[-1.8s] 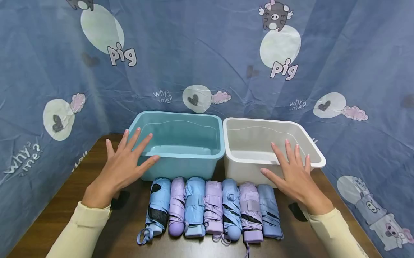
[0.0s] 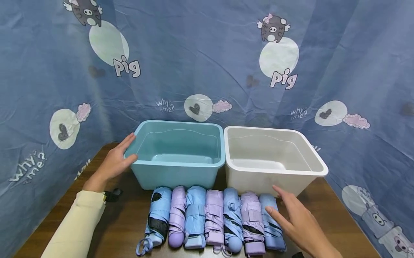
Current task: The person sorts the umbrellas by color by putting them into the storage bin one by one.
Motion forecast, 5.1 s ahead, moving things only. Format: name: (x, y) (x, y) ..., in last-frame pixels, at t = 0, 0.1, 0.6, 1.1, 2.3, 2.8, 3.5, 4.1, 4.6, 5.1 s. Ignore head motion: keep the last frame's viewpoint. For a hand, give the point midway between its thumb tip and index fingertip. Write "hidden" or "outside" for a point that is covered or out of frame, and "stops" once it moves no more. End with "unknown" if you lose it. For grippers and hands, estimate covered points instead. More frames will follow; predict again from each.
blue folded umbrella with flat handle: (272, 223) (272, 223) (272, 223) (272, 221) (271, 219) (272, 220) (277, 221) (278, 220) (276, 214) (262, 182)
right hand: (263, 194) (261, 196) (261, 199) (257, 203) (255, 204) (257, 204) (263, 204) (263, 202) (261, 194) (250, 166)

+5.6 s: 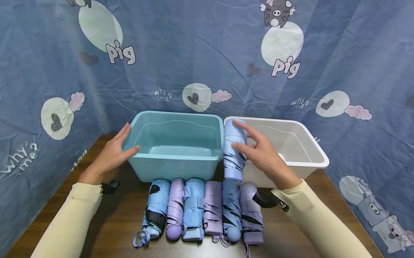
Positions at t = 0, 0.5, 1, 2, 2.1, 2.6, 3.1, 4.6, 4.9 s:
blue folded umbrella with flat handle: (234, 150) (207, 135) (184, 126) (156, 135) (156, 137) (155, 140) (158, 150) stops
right hand: (227, 133) (201, 117) (178, 110) (150, 119) (151, 121) (149, 129) (148, 130) (207, 130) (222, 131)

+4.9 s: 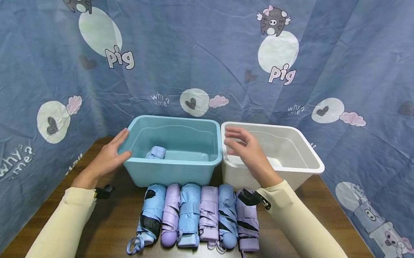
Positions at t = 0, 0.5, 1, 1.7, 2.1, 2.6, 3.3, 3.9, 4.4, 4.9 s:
lilac folded umbrella with black lining: (247, 219) (247, 219) (247, 219) (247, 219) (247, 219) (247, 219) (247, 219) (248, 218) (254, 217) (257, 215)
right hand: (219, 135) (236, 148) (250, 169) (251, 186) (249, 192) (244, 198) (238, 200) (238, 202) (244, 201) (248, 199)

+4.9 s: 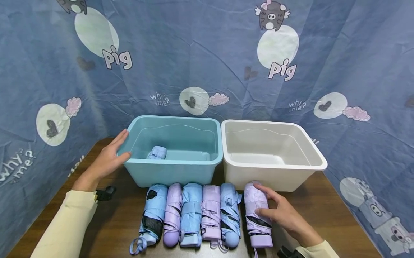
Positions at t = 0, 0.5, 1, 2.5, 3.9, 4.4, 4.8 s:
lilac folded umbrella with black lining: (258, 214) (260, 214) (263, 214) (262, 164) (243, 139) (241, 145) (242, 147)
right hand: (249, 198) (251, 195) (253, 196) (256, 147) (242, 128) (236, 134) (233, 140)

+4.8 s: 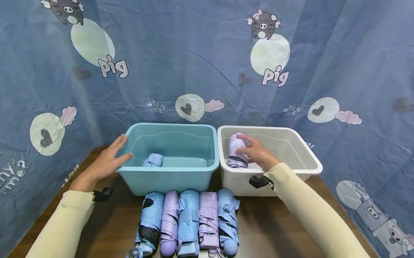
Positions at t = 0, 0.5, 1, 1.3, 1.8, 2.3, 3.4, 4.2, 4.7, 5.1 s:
lilac folded umbrella with black lining: (238, 152) (237, 153) (239, 162) stops
right hand: (230, 145) (227, 148) (226, 148) (230, 141) (238, 141) (235, 153) (230, 181) (224, 197) (221, 201) (217, 201)

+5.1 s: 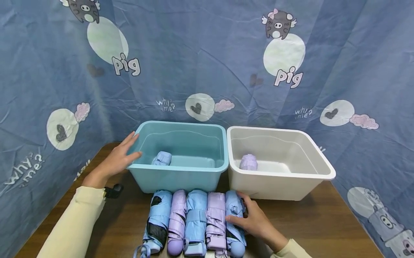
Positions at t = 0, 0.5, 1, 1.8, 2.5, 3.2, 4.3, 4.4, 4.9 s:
blue folded umbrella with round handle: (235, 223) (238, 223) (239, 224) (240, 223) (240, 221) (238, 215) (217, 175) (215, 172) (203, 156)
right hand: (226, 201) (228, 204) (230, 206) (233, 202) (228, 201) (227, 195) (211, 158) (208, 154) (199, 140)

